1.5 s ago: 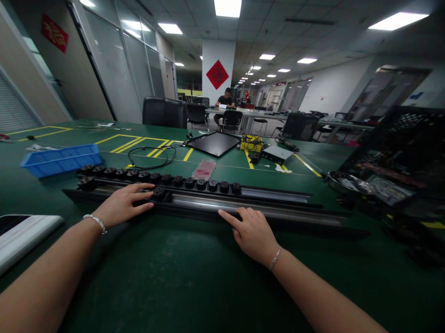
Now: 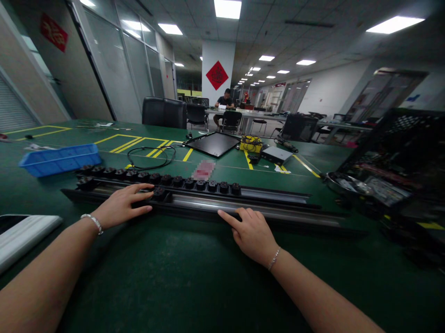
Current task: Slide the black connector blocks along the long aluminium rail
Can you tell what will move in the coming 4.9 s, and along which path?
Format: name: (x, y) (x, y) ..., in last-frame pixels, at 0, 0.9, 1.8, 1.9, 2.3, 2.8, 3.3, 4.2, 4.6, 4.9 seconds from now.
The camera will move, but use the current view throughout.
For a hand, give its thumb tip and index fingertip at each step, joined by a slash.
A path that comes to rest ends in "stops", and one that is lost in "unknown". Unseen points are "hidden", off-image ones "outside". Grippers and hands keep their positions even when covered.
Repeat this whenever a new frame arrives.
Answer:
left hand: (152, 208)/(154, 195) (152, 210)/(155, 196) (152, 209)/(156, 196) (152, 209)/(156, 197) (153, 208)/(156, 197) (153, 208)/(156, 196) (153, 208)/(157, 196) (153, 211)/(159, 196) (156, 214)/(158, 196) (159, 215)/(161, 198)

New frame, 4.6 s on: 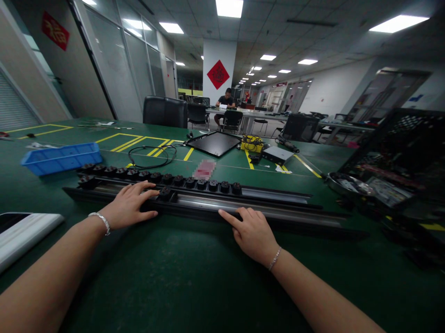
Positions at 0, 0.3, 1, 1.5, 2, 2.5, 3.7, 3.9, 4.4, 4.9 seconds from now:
black connector block: (165, 193) (166, 194) (168, 194) (169, 193) (169, 194) (171, 194) stops
left hand: (157, 213)/(159, 195) (160, 214)/(162, 197) (159, 212)/(162, 196) (159, 211)/(164, 195) (160, 211)/(165, 195) stops

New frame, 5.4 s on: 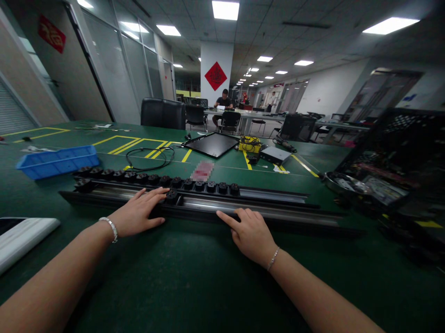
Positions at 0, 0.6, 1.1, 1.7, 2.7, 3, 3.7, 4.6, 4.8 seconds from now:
left hand: (163, 219)/(168, 199) (164, 219)/(168, 199) (163, 219)/(169, 199) (164, 220)/(170, 198) (176, 208)/(171, 199) (179, 209)/(171, 199) (177, 211)/(172, 198) stops
right hand: (235, 228)/(218, 211) (235, 228)/(218, 211) (235, 228)/(218, 211) (235, 228)/(218, 211) (235, 228)/(218, 211) (234, 228)/(217, 211) (236, 227)/(222, 210) (231, 224)/(228, 211) (232, 227)/(228, 210)

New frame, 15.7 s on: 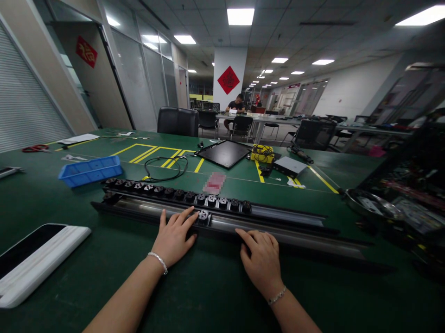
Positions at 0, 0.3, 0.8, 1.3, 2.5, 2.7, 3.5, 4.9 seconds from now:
black connector block: (203, 216) (203, 216) (205, 216) (206, 217) (209, 218) (209, 218) stops
left hand: (192, 233)/(198, 215) (194, 235)/(199, 216) (195, 235)/(200, 219) (194, 234)/(200, 218) (199, 234)/(204, 220) stops
right hand: (246, 244)/(237, 231) (246, 244)/(237, 231) (246, 244)/(237, 231) (246, 244)/(236, 231) (247, 244)/(237, 232) (247, 244)/(237, 232) (247, 244)/(237, 231) (229, 245)/(220, 226)

